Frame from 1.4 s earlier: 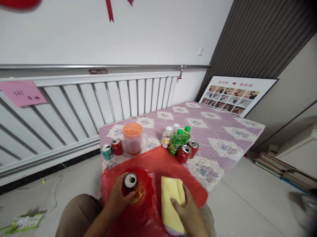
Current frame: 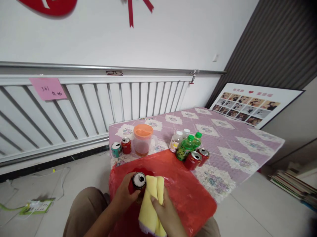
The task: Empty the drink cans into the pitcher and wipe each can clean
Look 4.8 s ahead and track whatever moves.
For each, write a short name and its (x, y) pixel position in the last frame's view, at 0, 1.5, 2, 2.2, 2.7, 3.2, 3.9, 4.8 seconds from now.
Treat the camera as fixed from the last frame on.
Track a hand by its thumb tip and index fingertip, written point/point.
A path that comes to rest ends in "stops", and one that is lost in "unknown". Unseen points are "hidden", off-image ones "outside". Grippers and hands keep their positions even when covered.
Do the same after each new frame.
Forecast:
folded yellow cloth: (153, 205) (163, 213) (164, 187) (159, 184) (155, 196) (156, 199) (157, 198) (156, 193)
left hand: (136, 190)/(137, 174) (132, 183)/(131, 170) (139, 186)/(137, 171) (137, 188)/(139, 169) (133, 188)/(141, 170) (138, 188)/(137, 172) (136, 190)/(139, 168) (139, 187)/(138, 168)
right hand: (152, 195)/(156, 179) (167, 218)/(160, 198) (164, 181)/(162, 170) (158, 177)/(156, 167) (155, 186)/(151, 178) (154, 189)/(151, 179) (155, 187)/(153, 178) (155, 184)/(153, 176)

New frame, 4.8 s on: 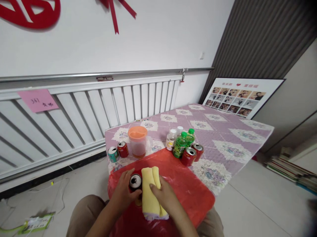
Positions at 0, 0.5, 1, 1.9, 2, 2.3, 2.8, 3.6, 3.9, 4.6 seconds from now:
folded yellow cloth: (153, 193) (153, 195) (153, 200) (153, 192) (152, 192) (153, 200) (152, 192) (151, 198) (151, 192) (152, 191)

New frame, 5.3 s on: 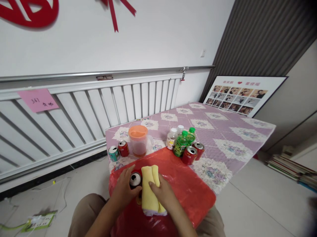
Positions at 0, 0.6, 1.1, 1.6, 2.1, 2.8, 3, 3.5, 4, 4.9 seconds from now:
folded yellow cloth: (152, 190) (152, 191) (152, 196) (152, 194) (152, 189) (151, 194) (152, 201) (151, 195) stops
right hand: (151, 182)/(150, 174) (151, 182)/(150, 175) (151, 186)/(148, 179) (150, 185)/(148, 176) (151, 181)/(159, 164) (151, 185)/(155, 167) (151, 191)/(154, 174) (151, 186)/(152, 170) (152, 185)/(153, 170) (150, 186)/(150, 171)

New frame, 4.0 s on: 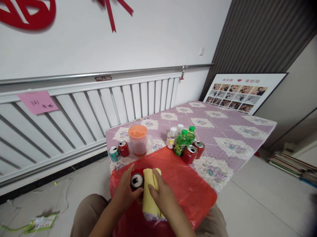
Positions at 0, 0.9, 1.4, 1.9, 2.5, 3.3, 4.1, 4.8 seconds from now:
folded yellow cloth: (153, 194) (151, 195) (152, 194) (152, 201) stops
left hand: (138, 187)/(133, 165) (137, 184)/(133, 165) (137, 185)/(134, 165) (134, 186)/(137, 166) (134, 186)/(137, 167) (134, 187)/(138, 168) (135, 188)/(139, 169) (134, 189)/(140, 168)
right hand: (152, 185)/(154, 169) (151, 186)/(151, 171) (151, 185)/(152, 171) (151, 191)/(151, 177) stops

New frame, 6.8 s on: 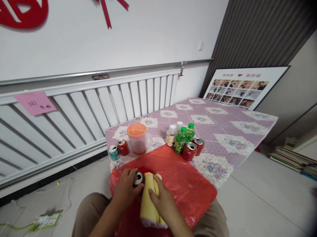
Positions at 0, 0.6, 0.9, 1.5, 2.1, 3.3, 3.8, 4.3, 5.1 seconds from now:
folded yellow cloth: (152, 200) (152, 199) (151, 200) (151, 196) (153, 199) (151, 201) (150, 203) (150, 202) (182, 196)
left hand: (139, 183)/(138, 170) (135, 186)/(140, 169) (138, 184)/(138, 167) (135, 187)/(139, 168) (131, 190)/(138, 168) (138, 188)/(135, 168) (137, 189)/(134, 169) (133, 192)/(135, 170) (133, 192)/(135, 172)
right hand: (152, 190)/(153, 175) (152, 188)/(154, 175) (152, 189)/(153, 177) (152, 186)/(153, 173) (153, 189)/(154, 175) (152, 190)/(152, 177) (150, 191)/(152, 178) (151, 190)/(152, 177) (184, 187)/(182, 174)

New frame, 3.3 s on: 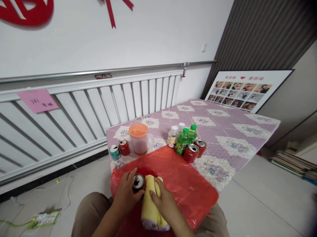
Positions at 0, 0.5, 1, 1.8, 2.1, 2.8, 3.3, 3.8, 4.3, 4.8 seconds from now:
dark open drink can: (138, 184) (137, 184) (137, 185) (137, 184) (137, 184) (137, 184) (138, 184) (139, 183) (145, 181) (177, 172)
folded yellow cloth: (154, 203) (152, 204) (152, 203) (184, 198) (186, 199) (192, 198) (182, 197) stops
left hand: (139, 189)/(137, 168) (138, 189)/(136, 169) (134, 192)/(136, 170) (134, 192)/(137, 172) (134, 192)/(137, 172) (135, 193)/(135, 171) (124, 192)/(122, 178) (119, 174)/(122, 169) (123, 176)/(127, 170) (123, 177)/(126, 172)
right hand: (153, 191)/(154, 178) (152, 192)/(153, 179) (153, 191)/(154, 178) (186, 189)/(183, 175) (186, 188)/(183, 176) (171, 189)/(172, 174) (139, 195)/(144, 170) (138, 192)/(142, 171) (141, 188)/(146, 171) (172, 176)/(177, 162)

